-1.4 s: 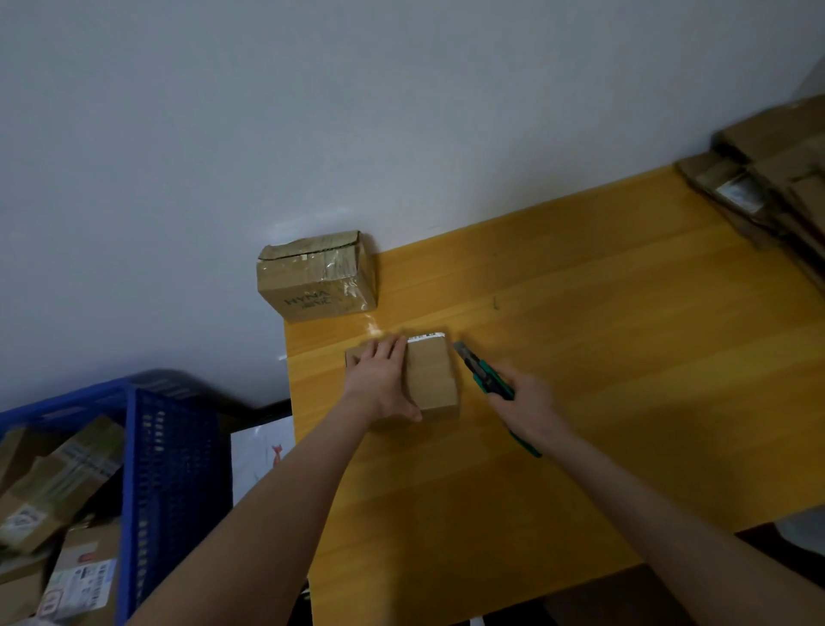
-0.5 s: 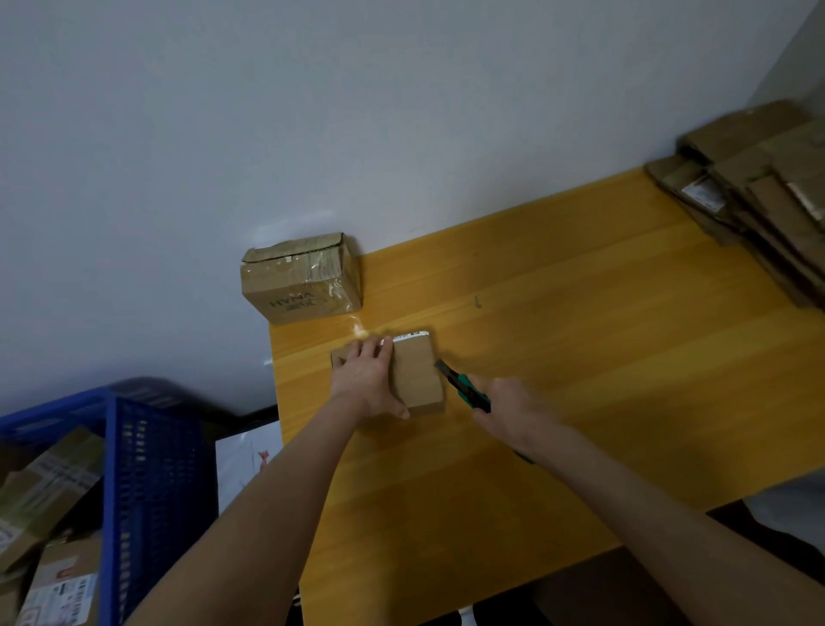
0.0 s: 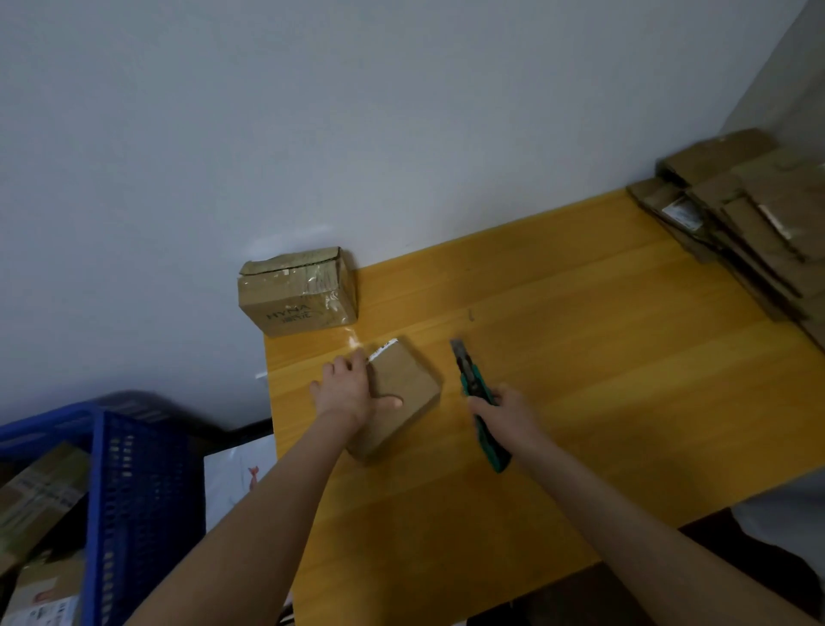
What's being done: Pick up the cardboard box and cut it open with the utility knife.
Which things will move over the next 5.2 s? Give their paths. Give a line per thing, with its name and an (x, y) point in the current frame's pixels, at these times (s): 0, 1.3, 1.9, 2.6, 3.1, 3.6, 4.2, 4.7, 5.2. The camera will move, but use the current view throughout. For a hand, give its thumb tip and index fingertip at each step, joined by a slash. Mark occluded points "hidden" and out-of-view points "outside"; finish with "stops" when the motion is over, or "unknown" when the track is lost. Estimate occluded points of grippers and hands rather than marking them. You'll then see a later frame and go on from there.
small cardboard box with white label: (383, 395) (400, 345) (391, 344) (405, 342) (419, 350) (408, 334) (400, 374) (394, 361) (404, 370)
green and black utility knife: (480, 407) (434, 403) (418, 406) (456, 402) (474, 410) (488, 429) (487, 370) (490, 378) (490, 378)
left hand: (401, 403)/(360, 350) (384, 343)/(373, 338) (381, 338)/(369, 335) (400, 339)/(388, 342) (409, 341)/(397, 348) (394, 325)/(385, 338) (376, 368)/(378, 375) (392, 355)/(384, 360) (389, 361)/(361, 357)
right hand: (468, 400)/(474, 397) (435, 348)/(433, 293) (426, 350)/(417, 308) (447, 348)/(443, 336) (458, 366)/(458, 350) (463, 393)/(455, 364) (496, 386)/(498, 355) (420, 351)/(430, 337) (424, 357)/(442, 337)

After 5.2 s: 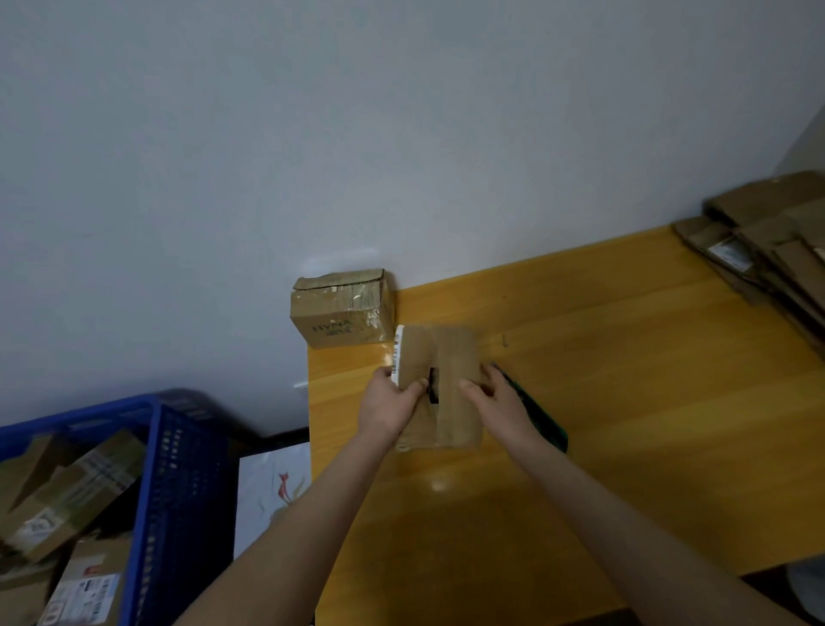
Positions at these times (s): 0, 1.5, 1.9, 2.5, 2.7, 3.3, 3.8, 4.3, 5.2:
small cardboard box with white label: (437, 387) (457, 389) (446, 399) (435, 383) (444, 387) (446, 395) (431, 413) (438, 408) (451, 413)
left hand: (424, 377)/(398, 372) (402, 354)/(411, 370) (419, 335)/(412, 352) (382, 377)/(379, 359) (364, 367)/(378, 373) (376, 359)/(379, 359) (403, 415)/(391, 401) (410, 452)/(408, 454) (398, 378)/(398, 398)
right hand: (458, 376)/(475, 359) (508, 384)/(550, 332) (492, 368)/(495, 384) (497, 372)/(492, 386) (516, 377)/(507, 377) (485, 411)/(494, 357) (461, 393)/(471, 379) (462, 392)/(460, 348) (495, 365)/(514, 360)

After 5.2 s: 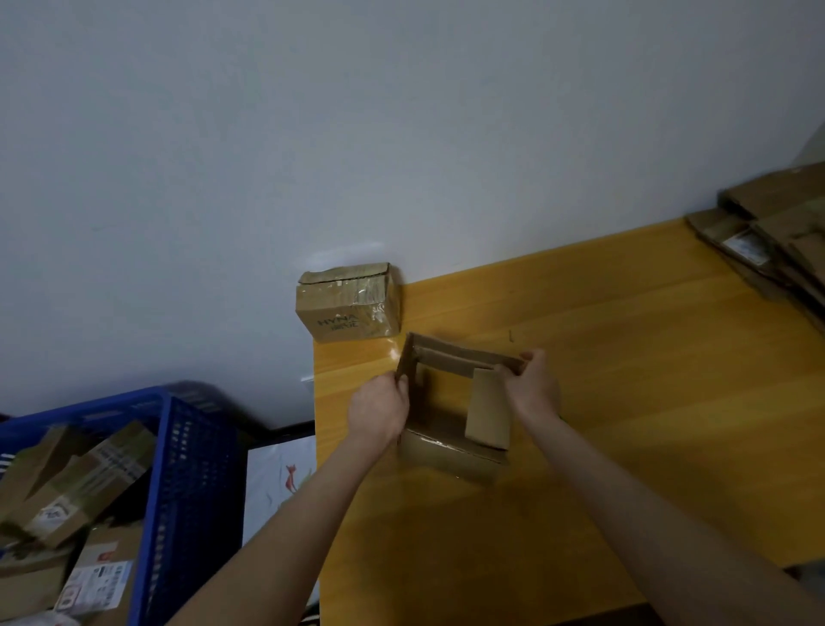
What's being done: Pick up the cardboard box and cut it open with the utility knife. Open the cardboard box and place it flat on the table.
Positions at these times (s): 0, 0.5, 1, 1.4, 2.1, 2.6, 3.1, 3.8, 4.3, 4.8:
small cardboard box with white label: (455, 408) (456, 368) (460, 371) (422, 414) (435, 424) (448, 442) (450, 435) (448, 434) (442, 426) (487, 368)
left hand: (402, 372)/(403, 392) (390, 355)/(398, 373) (412, 419)/(417, 390) (364, 402)/(348, 400) (396, 406)/(381, 374) (438, 417)/(422, 388) (436, 419)/(421, 390) (439, 427)/(421, 397) (436, 432)/(423, 413) (449, 363)/(410, 358)
right hand: (500, 360)/(520, 355) (503, 351)/(500, 359) (511, 376)/(516, 377) (495, 397)/(503, 390) (463, 397)/(465, 364) (435, 401)/(435, 376) (436, 395)/(440, 371) (442, 418)/(451, 388) (474, 415)/(487, 379) (582, 366)/(588, 358)

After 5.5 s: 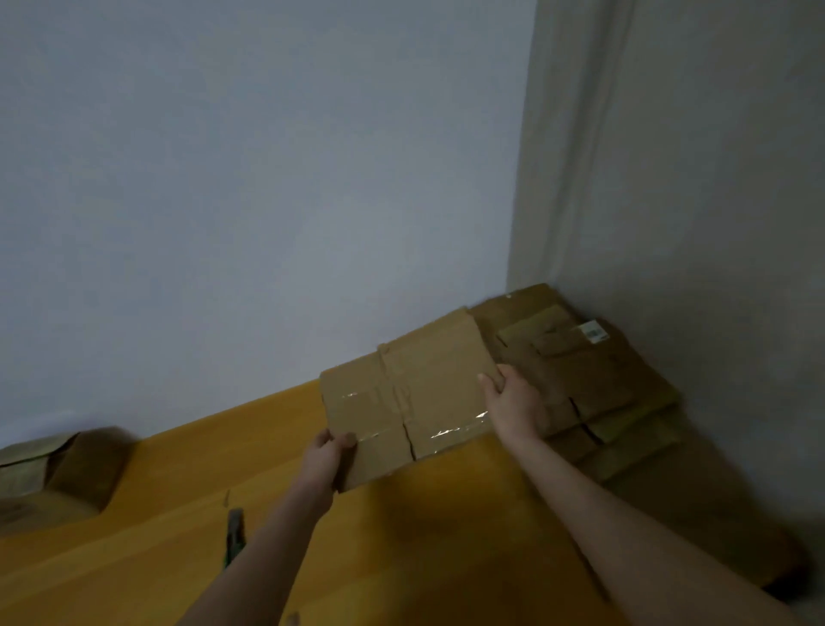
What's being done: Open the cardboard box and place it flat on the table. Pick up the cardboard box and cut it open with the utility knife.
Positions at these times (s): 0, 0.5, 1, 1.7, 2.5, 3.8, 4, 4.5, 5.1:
small cardboard box with white label: (412, 398) (564, 309) outside stops
green and black utility knife: (235, 549) (235, 549) (235, 549) (235, 549) (235, 549) (235, 549) (230, 562) (201, 595) outside
taped cardboard box with black print: (58, 480) (58, 480) (58, 480) (58, 480) (55, 481) (99, 606) (97, 621) (83, 622) (66, 607)
left hand: (354, 438)/(348, 431) (499, 360)/(496, 354) (427, 396)/(414, 356) (120, 555)/(117, 506) outside outside/(8, 572) outside/(24, 574) outside/(39, 568) outside/(30, 560)
right hand: (486, 370)/(500, 362) (527, 362)/(536, 338) (461, 376)/(467, 343) (173, 511)/(183, 464) (30, 473)/(96, 454) outside/(99, 559) (181, 601)/(197, 562) (154, 617)/(173, 608) outside/(92, 583)

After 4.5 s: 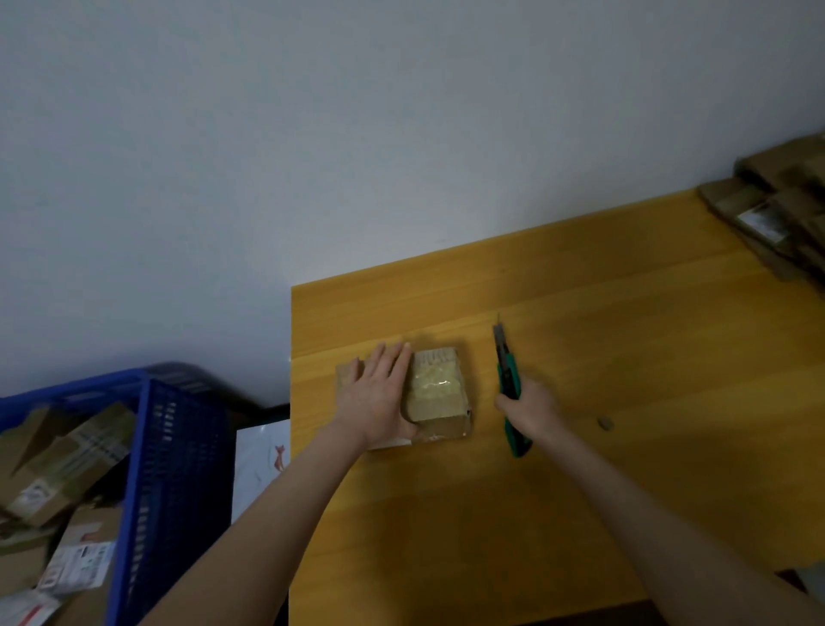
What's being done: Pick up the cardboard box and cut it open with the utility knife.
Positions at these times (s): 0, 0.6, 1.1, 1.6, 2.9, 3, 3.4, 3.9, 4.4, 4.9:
green and black utility knife: (511, 390) (479, 400) (470, 399) (470, 422) (400, 387) (397, 385) (389, 384) (375, 368) (396, 380) (392, 387)
taped cardboard box with black print: (405, 395) (379, 384) (381, 385) (382, 384) (391, 404) stops
left hand: (426, 425)/(405, 338) (393, 411)/(385, 334) (391, 406)/(384, 333) (389, 404)/(382, 334) (359, 380)/(339, 344) stops
right hand: (494, 395)/(502, 393) (468, 403)/(468, 354) (458, 400)/(451, 352) (452, 425)/(452, 391) (376, 401)/(380, 357) (376, 396)/(376, 353) (375, 394)/(369, 354) (378, 384)/(374, 367) (375, 386)/(375, 359) (367, 395)/(373, 369)

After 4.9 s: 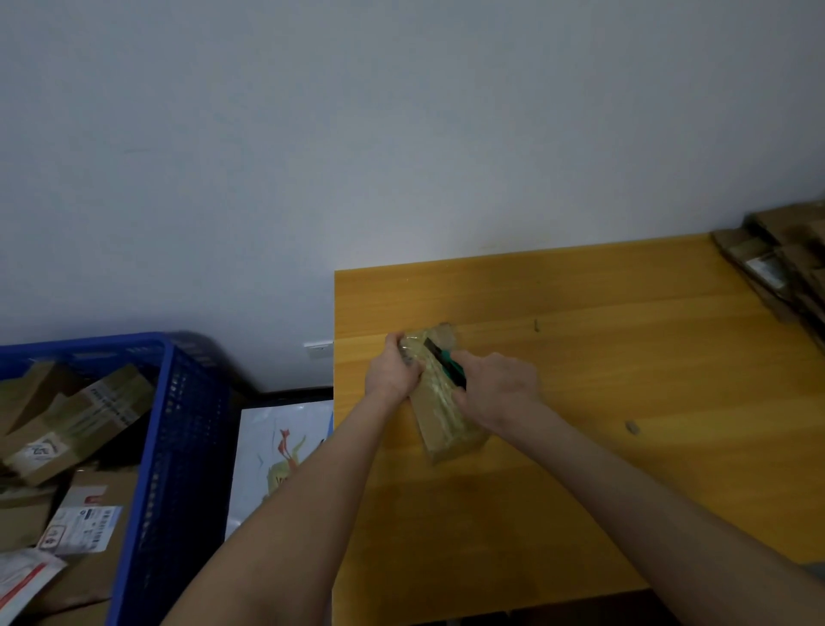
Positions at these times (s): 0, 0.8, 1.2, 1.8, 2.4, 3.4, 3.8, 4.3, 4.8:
green and black utility knife: (455, 372) (450, 378) (459, 404) (528, 418) (503, 381) (525, 398) (524, 396) (525, 420) (546, 408)
taped cardboard box with black print: (443, 391) (444, 394) (439, 385) (427, 371) (429, 374) (420, 368) (419, 368) (419, 369) (418, 376)
left hand: (419, 360)/(401, 333) (419, 360)/(404, 337) (410, 359)/(396, 337) (394, 351)/(375, 335) (437, 419)/(475, 340) (440, 401)/(449, 326) (440, 403)/(448, 328) (441, 400)/(448, 326) (458, 392)/(432, 325)
right hand: (450, 372)/(451, 351) (455, 378)/(454, 376) (460, 415)/(461, 404) (511, 413)/(505, 384) (493, 377)/(498, 381) (521, 405)/(516, 372) (519, 403)/(515, 371) (519, 416)/(511, 384) (539, 403)/(545, 400)

